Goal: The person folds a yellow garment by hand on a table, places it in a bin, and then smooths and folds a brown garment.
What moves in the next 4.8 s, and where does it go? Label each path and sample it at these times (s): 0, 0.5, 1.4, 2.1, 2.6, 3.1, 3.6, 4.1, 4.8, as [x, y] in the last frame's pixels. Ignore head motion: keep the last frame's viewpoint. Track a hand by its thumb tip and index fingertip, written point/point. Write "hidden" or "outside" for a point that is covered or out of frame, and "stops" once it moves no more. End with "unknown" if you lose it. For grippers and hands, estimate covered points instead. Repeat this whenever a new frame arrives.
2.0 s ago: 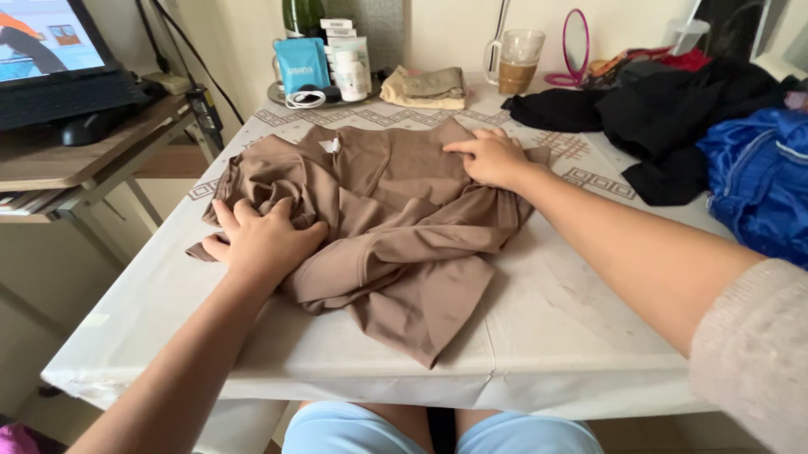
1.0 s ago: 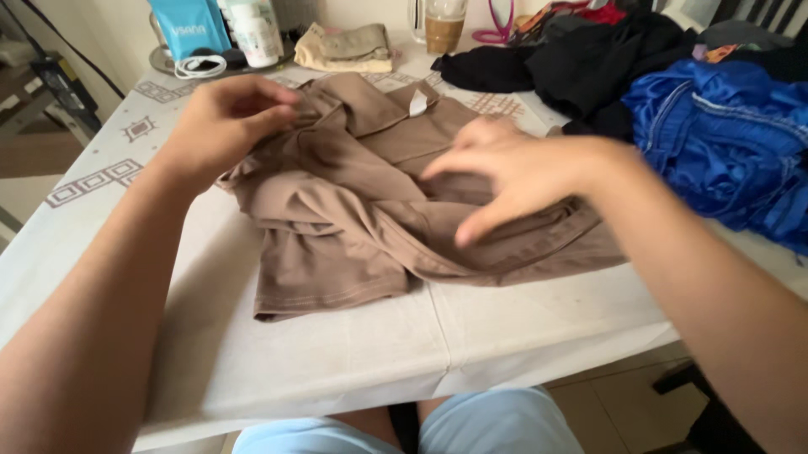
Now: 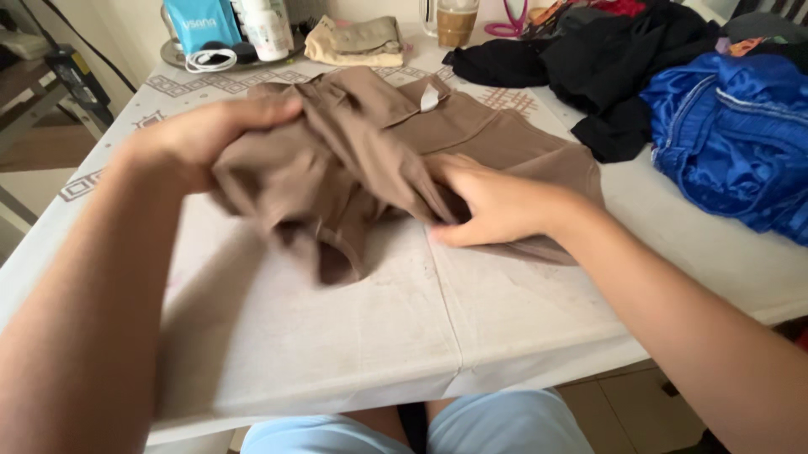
brown short-sleeved zip top: [391, 170] [358, 187] [370, 169] [388, 175] [386, 167] [369, 184] [372, 176] [376, 194] [362, 193]
left hand: [288, 100]/[301, 135] [228, 183]/[245, 162] [364, 232]/[353, 204] [266, 231]/[288, 186] [195, 159]/[218, 121] [242, 273]/[213, 225] [211, 242]/[211, 190] [181, 212]/[172, 229] [184, 172]/[157, 169]
right hand: [440, 230]/[411, 150] [531, 170]/[506, 141] [527, 183]/[508, 149] [624, 151]/[613, 145] [574, 184]/[562, 200] [561, 224]/[532, 190] [591, 206]/[556, 180] [600, 193]/[566, 192] [498, 171]/[482, 149]

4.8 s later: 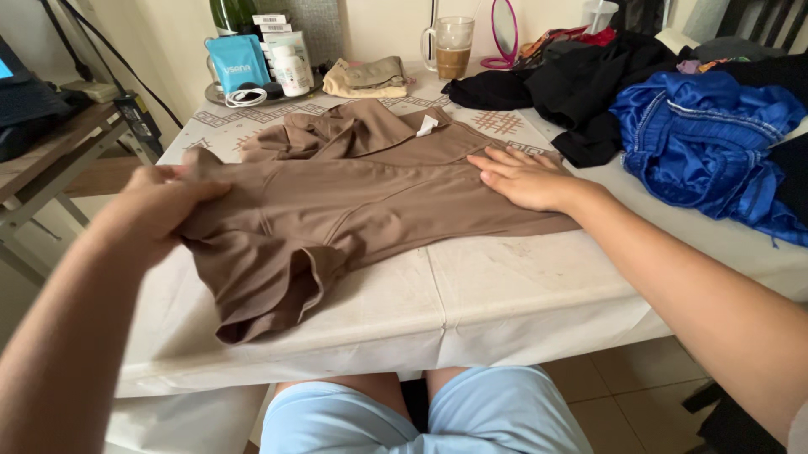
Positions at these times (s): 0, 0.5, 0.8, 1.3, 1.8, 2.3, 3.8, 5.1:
brown short-sleeved zip top: [366, 199] [365, 204] [351, 208] [351, 208] [359, 213] [372, 220] [356, 206] [361, 207]
left hand: [219, 176]/[198, 176] [198, 215]/[163, 184] [184, 207]/[129, 178] [314, 283]/[300, 250] [288, 269]/[295, 260] [286, 134]/[286, 121] [195, 131]/[199, 101] [277, 161]/[266, 136]
right hand: [483, 176]/[471, 159] [491, 185]/[483, 163] [510, 270]/[459, 229] [541, 245]/[469, 226] [570, 216]/[504, 218] [469, 156]/[451, 144] [467, 101]/[459, 88] [469, 123]/[461, 121]

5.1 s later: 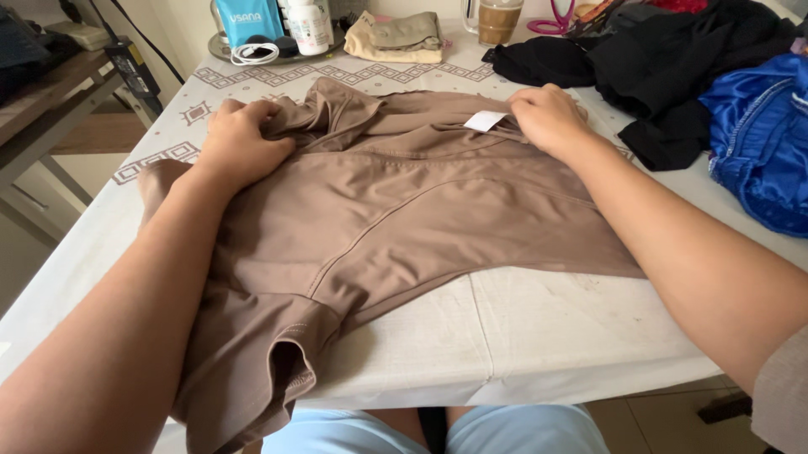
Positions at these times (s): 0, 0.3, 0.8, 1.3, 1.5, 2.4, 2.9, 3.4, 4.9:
left hand: [289, 145]/[276, 113] [303, 146]/[304, 114] [313, 159]/[313, 130] [317, 155]/[308, 145] [316, 157]/[306, 148] [296, 131]/[284, 115] [276, 130]/[230, 107] [249, 89]/[262, 82] [316, 123]/[314, 117]
right hand: [519, 107]/[508, 103] [495, 130]/[501, 113] [473, 127]/[474, 116] [492, 122]/[478, 108] [498, 121]/[485, 101] [495, 125]/[508, 98] [497, 125]/[511, 93] [520, 112]/[526, 88] [515, 91]/[541, 81]

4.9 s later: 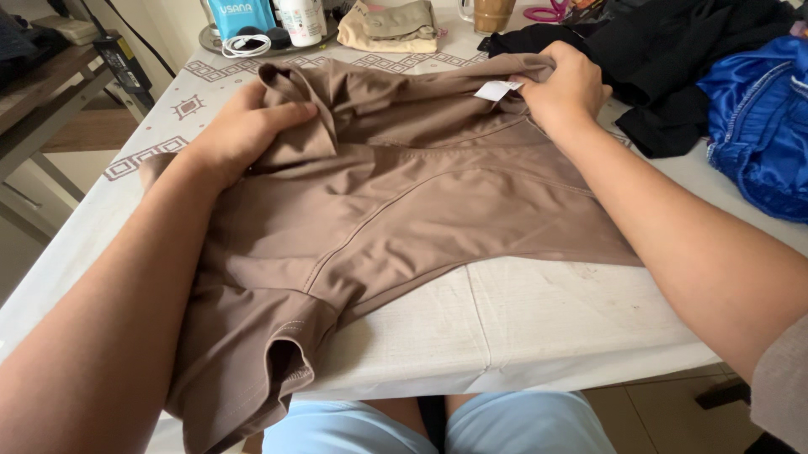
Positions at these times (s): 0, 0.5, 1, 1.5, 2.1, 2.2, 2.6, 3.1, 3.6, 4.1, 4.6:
left hand: [308, 112]/[306, 106] [279, 84]/[260, 67] [282, 115]/[267, 96] [189, 62]/[172, 52] [240, 76]/[240, 58] [282, 104]/[275, 91] [303, 139]/[292, 106] [282, 129]/[275, 116] [266, 133]/[240, 102] [252, 98]/[236, 93] [232, 97]/[220, 91]
right hand: [511, 79]/[537, 68] [519, 103]/[518, 83] [516, 97]/[514, 78] [540, 78]/[543, 57] [515, 104]/[521, 77] [511, 106]/[515, 79] [496, 99]/[493, 85] [513, 75]/[504, 64] [503, 104]/[486, 88] [503, 70]/[508, 67] [519, 59]/[522, 60]

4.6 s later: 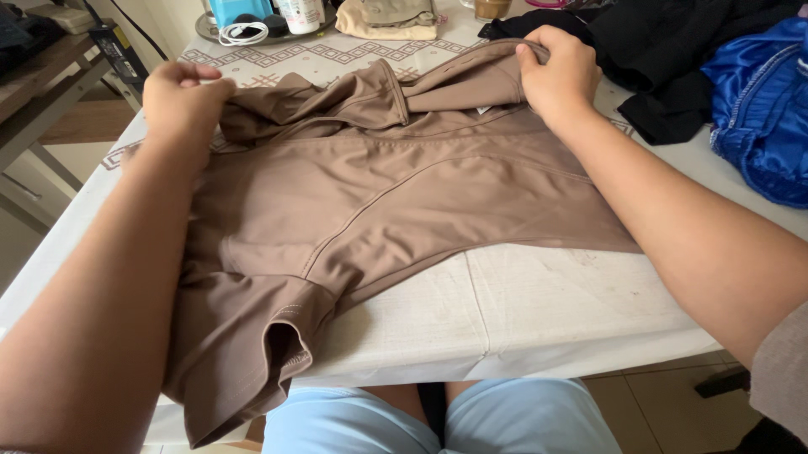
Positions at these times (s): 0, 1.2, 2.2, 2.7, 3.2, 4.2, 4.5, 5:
left hand: [229, 86]/[217, 80] [159, 74]/[164, 48] [212, 108]/[171, 49] [158, 99]/[150, 72] [232, 143]/[216, 115] [305, 172]/[289, 142] [267, 148]/[255, 127] [162, 156]/[187, 140]
right hand: [522, 45]/[525, 47] [520, 35]/[535, 28] [473, 120]/[494, 102] [488, 101]/[506, 86] [497, 106]/[510, 89] [501, 103]/[513, 83] [522, 103]/[532, 82] [546, 124]/[541, 101]

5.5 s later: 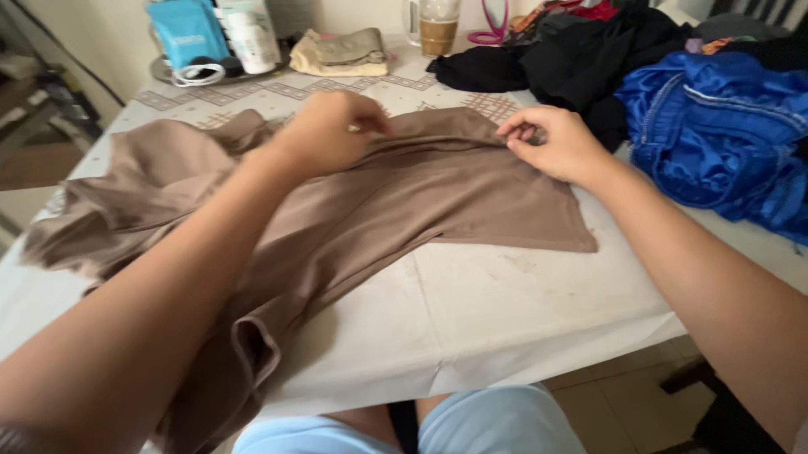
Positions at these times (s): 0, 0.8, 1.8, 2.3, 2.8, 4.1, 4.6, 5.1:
brown short-sleeved zip top: [328, 202] [319, 200] [318, 202] [309, 202] stops
left hand: [369, 136]/[385, 129] [429, 155]/[437, 145] [428, 163]/[437, 150] [434, 124]/[430, 90] [430, 136]/[431, 116] [418, 113]/[419, 111] [408, 107]/[402, 111] [407, 110]/[399, 106]
right hand: [511, 147]/[502, 134] [514, 139]/[514, 124] [499, 143]/[507, 134] [439, 125]/[434, 112] [433, 125]/[425, 113] [431, 104]/[425, 100] [430, 101]/[434, 96] [427, 110]/[426, 107]

